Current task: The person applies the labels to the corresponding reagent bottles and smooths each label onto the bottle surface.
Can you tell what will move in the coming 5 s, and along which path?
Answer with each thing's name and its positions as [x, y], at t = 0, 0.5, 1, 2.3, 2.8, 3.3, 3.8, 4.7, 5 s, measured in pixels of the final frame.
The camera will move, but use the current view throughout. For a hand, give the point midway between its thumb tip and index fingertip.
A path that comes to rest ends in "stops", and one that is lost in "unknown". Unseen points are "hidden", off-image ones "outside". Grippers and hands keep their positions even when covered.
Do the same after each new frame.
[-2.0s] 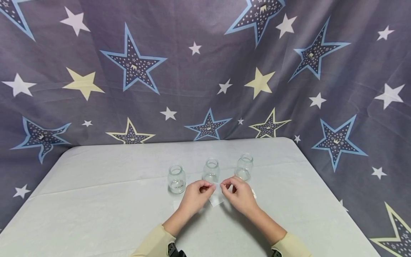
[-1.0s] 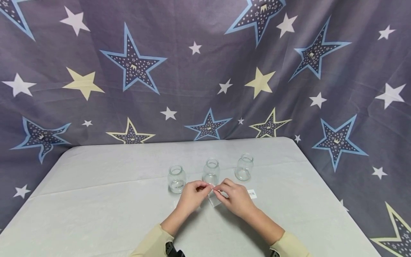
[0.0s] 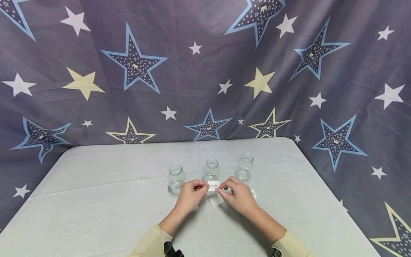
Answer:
white label with writing: [214, 186] [215, 184] [215, 184] [213, 179] stops
left hand: [204, 186] [206, 184] [206, 187] [204, 182] [204, 181] [202, 177] stops
right hand: [214, 190] [216, 185] [216, 184] [214, 180] [214, 180] [214, 172] stops

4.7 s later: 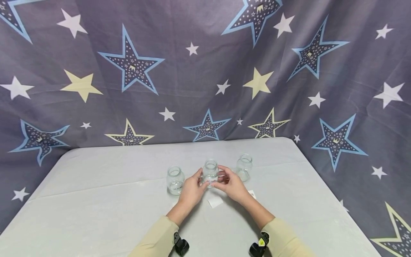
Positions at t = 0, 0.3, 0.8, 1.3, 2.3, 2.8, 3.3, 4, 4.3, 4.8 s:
left hand: [201, 175] [201, 174] [200, 175] [202, 174] [201, 174] [201, 183] [219, 193] [236, 196] stops
right hand: [211, 174] [212, 174] [212, 176] [213, 175] [214, 174] [222, 179] [234, 184] [245, 189] [247, 193] [245, 194]

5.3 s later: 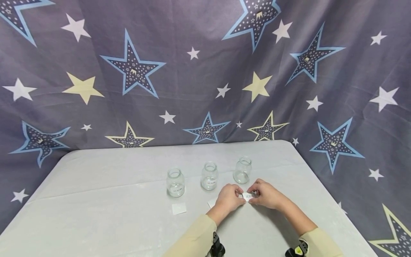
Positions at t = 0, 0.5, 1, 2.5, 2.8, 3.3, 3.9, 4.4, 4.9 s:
white label with writing: [247, 196] [249, 194] [248, 191] [245, 190] [244, 190] [243, 187] [244, 185] [247, 182] [250, 181]
white label backing paper: [247, 197] [248, 195] [247, 192] [244, 191] stops
left hand: [239, 197] [238, 197] [237, 195] [238, 188] [238, 187] [236, 190] [235, 194] stops
right hand: [244, 196] [244, 195] [244, 191] [239, 188] [240, 187] [242, 185] [244, 183] [248, 181] [250, 178]

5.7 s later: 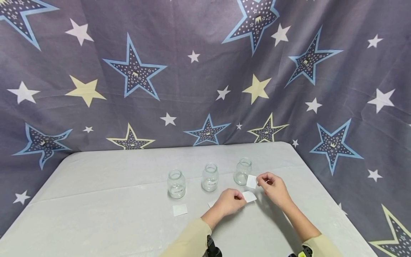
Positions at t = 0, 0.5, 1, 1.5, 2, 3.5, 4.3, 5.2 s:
white label with writing: [252, 181] [251, 182] [251, 183] [247, 184] stops
left hand: [240, 202] [240, 206] [238, 203] [236, 189] [236, 186] [232, 184] [235, 185] [236, 185]
right hand: [253, 179] [252, 179] [251, 180] [247, 181] [244, 183] [237, 189] [238, 191] [245, 184]

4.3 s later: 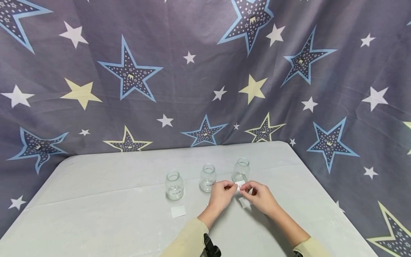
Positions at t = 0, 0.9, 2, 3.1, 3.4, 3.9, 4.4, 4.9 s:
white label with writing: [240, 185] [242, 185] [243, 182] [243, 178] stops
left hand: [232, 185] [234, 185] [234, 183] [234, 180] [234, 180] [233, 181] [231, 177] [232, 170]
right hand: [236, 191] [243, 184] [243, 181] [244, 179] [243, 179] [244, 179] [243, 175] [241, 172]

